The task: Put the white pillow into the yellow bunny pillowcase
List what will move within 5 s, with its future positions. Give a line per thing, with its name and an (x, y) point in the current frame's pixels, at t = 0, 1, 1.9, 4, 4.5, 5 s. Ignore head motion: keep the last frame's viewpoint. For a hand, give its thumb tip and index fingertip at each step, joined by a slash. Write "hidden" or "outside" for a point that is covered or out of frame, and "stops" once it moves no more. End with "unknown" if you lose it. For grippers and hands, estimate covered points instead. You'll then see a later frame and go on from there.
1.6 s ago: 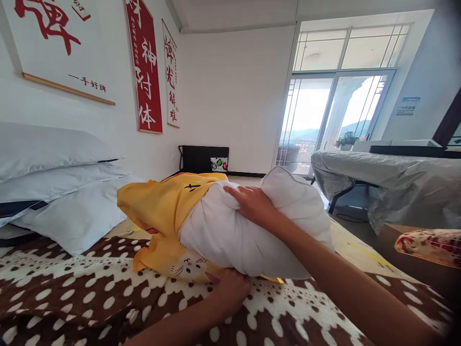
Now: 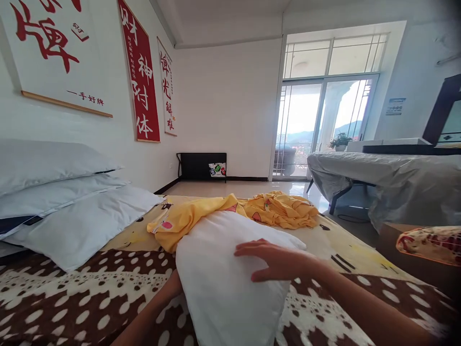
white pillow: (230, 274) (233, 252) (240, 239) stops
yellow bunny pillowcase: hidden (237, 209) (235, 207) (229, 222) (230, 220) (232, 217)
right hand: (253, 274)/(237, 253) (260, 244)/(264, 245) (259, 229)/(256, 233) unknown

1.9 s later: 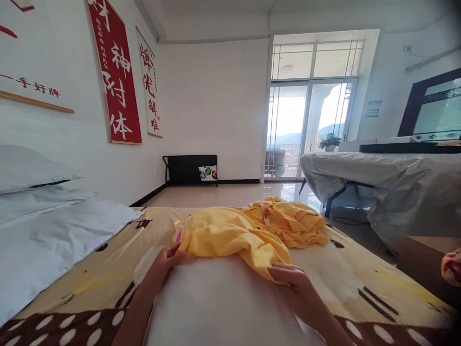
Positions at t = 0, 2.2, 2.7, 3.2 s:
yellow bunny pillowcase: (229, 238) (221, 268) (222, 271) (224, 275)
left hand: (187, 250)/(191, 245) (221, 321)/(222, 317) unknown

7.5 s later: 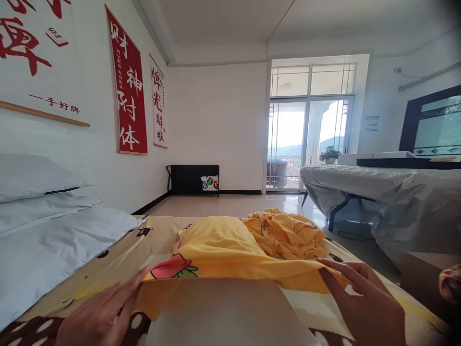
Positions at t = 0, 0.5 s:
left hand: (129, 299)/(145, 272) (137, 282)/(145, 267)
right hand: (324, 268)/(320, 261) (319, 256)/(311, 243)

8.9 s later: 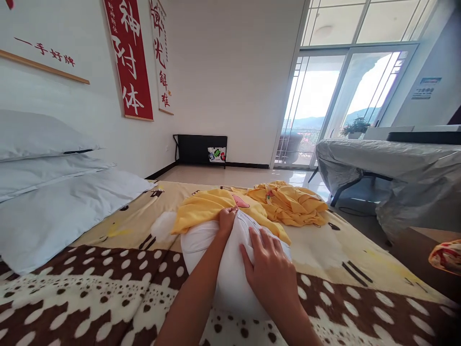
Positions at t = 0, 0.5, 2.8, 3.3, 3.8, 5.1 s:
yellow bunny pillowcase: (220, 207) (220, 207) (212, 210) (209, 210) (207, 210) (212, 206)
left hand: (239, 205)/(239, 209) (232, 204)/(234, 212) (212, 226)/(219, 220) unknown
right hand: (246, 245)/(249, 230) (252, 253)/(238, 233) (247, 261)/(219, 247) (249, 225)/(227, 213) (243, 242)/(225, 233) (236, 238)/(224, 229)

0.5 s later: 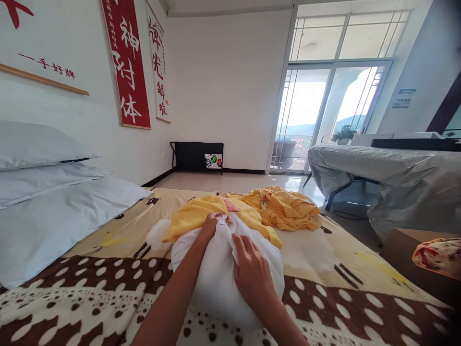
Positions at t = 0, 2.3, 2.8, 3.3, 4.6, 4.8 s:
white pillow: (225, 269) (223, 272) (226, 258) (231, 266) (230, 265) (229, 257)
yellow bunny pillowcase: (216, 210) (207, 216) (205, 216) (203, 216) (207, 212) (211, 208)
left hand: (227, 210)/(228, 217) (207, 231)/(214, 226) unknown
right hand: (244, 257)/(231, 238) (239, 265)/(213, 252) (242, 230)/(221, 218) (237, 247)/(219, 238) (230, 243)/(219, 235) (225, 234)/(219, 231)

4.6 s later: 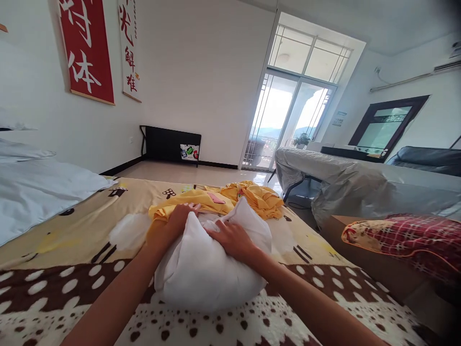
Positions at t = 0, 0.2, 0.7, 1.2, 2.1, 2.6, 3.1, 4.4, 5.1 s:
white pillow: (214, 258) (212, 250) (219, 248) (223, 251) (218, 258) (224, 253) (230, 247) (227, 247) (233, 245)
yellow bunny pillowcase: (189, 205) (193, 200) (196, 200) (193, 203) (189, 209) (196, 209) (199, 202) stops
left hand: (203, 212)/(200, 208) (192, 206)/(194, 206) (208, 209)/(204, 213) (211, 224)/(212, 217) (200, 224)/(203, 218) (210, 238)/(219, 227) (204, 226)/(205, 216) (203, 230)/(203, 236) (188, 229)/(193, 223)
right hand: (215, 236)/(202, 228) (209, 228)/(202, 224) (223, 219)/(218, 215) (228, 221)/(224, 218) (209, 270)/(201, 236) (226, 249)/(222, 226) (237, 245)/(232, 215) (219, 236)/(222, 227) (232, 231)/(233, 218)

